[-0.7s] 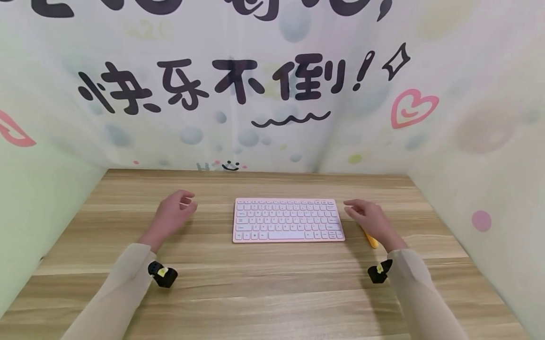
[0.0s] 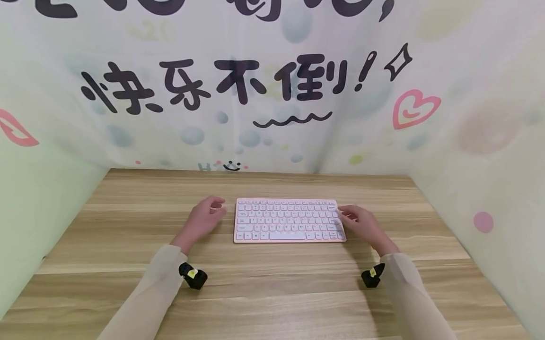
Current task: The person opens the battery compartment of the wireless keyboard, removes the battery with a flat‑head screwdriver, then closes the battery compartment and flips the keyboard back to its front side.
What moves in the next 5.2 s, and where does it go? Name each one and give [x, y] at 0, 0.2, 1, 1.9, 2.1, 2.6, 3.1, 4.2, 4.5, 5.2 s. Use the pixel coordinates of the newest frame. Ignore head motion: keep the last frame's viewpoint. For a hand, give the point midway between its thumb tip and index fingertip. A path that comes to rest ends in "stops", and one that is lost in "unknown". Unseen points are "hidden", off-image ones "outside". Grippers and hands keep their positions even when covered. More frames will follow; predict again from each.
pink wireless keyboard: [289, 220] [289, 220] [289, 220] [289, 220] [289, 220] [291, 220] [290, 217] [289, 212] [287, 210] [281, 206]
left hand: [224, 204] [229, 205] [240, 205] [239, 206] [239, 206] [241, 207] [238, 202] [238, 192] [236, 190] [232, 182]
right hand: [337, 212] [336, 212] [333, 210] [333, 211] [334, 212] [336, 212] [335, 210] [334, 207] [332, 205] [327, 207]

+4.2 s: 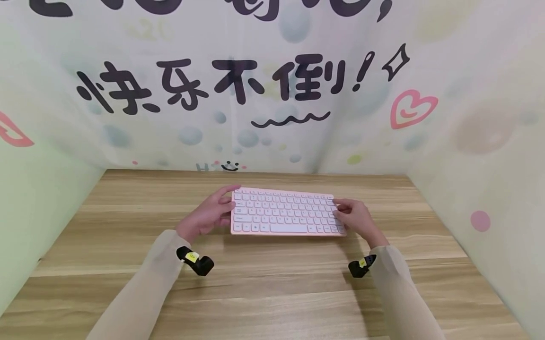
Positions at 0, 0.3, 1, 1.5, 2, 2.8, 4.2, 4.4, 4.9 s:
pink wireless keyboard: [287, 212] [285, 210] [280, 206] [278, 203] [274, 199] [271, 194] [265, 182] [268, 180] [275, 172]
left hand: [237, 193] [234, 190] [230, 182] [231, 177] [229, 172] [231, 166] [241, 152] [246, 149] [259, 141]
right hand: [332, 207] [330, 205] [326, 207] [321, 207] [316, 209] [295, 214] [277, 207] [281, 204] [286, 197]

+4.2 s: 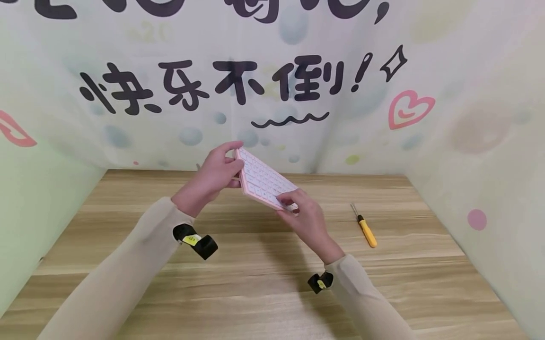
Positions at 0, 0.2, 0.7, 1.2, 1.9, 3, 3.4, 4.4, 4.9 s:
pink wireless keyboard: [265, 181] [268, 179] [275, 171] [279, 167] [288, 173] [294, 171] [295, 169] [298, 157] [302, 153]
small pink battery cover: hidden hidden hidden hidden hidden hidden hidden [283, 120] [293, 113]
left hand: [242, 151] [246, 149] [259, 140] [270, 134] [285, 126] [294, 133] [290, 144] [269, 182] [264, 192]
right hand: [277, 206] [280, 203] [286, 195] [287, 192] [293, 185] [299, 182] [303, 181] [307, 175] [312, 172]

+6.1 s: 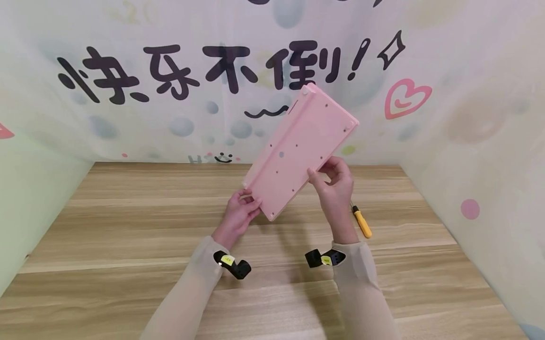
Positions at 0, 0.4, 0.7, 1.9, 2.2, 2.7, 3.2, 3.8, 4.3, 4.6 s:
pink wireless keyboard: [300, 151] [300, 151] [302, 155] [288, 179] [285, 185] [283, 195] [285, 205] [289, 211] [291, 214] [290, 215]
small pink battery cover: [296, 107] [302, 105] [307, 110] [313, 143] [314, 152] [314, 164] [317, 179] [320, 190] [321, 193] [321, 195]
left hand: [256, 195] [252, 194] [249, 193] [232, 198] [228, 199] [225, 201] [233, 204] [240, 207] stops
right hand: [314, 165] [316, 163] [324, 160] [338, 166] [337, 172] [336, 185] [338, 201] [337, 214] [338, 217] [337, 218]

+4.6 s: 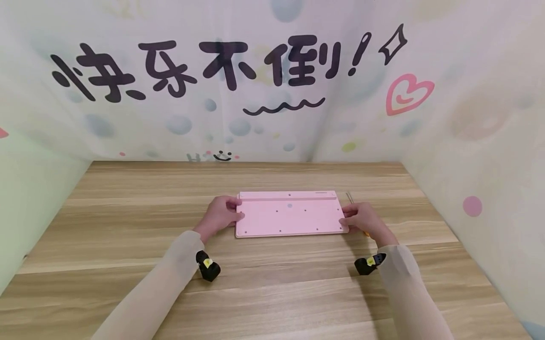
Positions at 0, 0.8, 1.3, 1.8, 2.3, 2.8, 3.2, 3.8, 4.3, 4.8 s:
left hand: [242, 209] [243, 210] [248, 195] [280, 189] [296, 190] [307, 191] [315, 197] [318, 197] stops

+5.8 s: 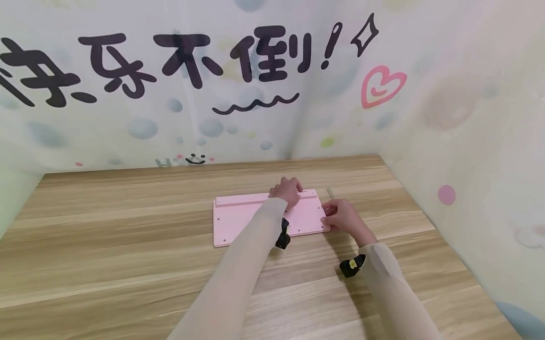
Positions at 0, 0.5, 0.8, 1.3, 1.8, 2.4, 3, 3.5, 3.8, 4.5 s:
small pink battery cover: [304, 193] [304, 193] [303, 193] [305, 193] [305, 193] [305, 194] [304, 194] [302, 192] [297, 186] [286, 183]
left hand: [299, 194] [299, 193] [301, 194] [302, 194] [302, 194] [303, 196] [302, 196] [298, 193] [295, 187] [281, 182]

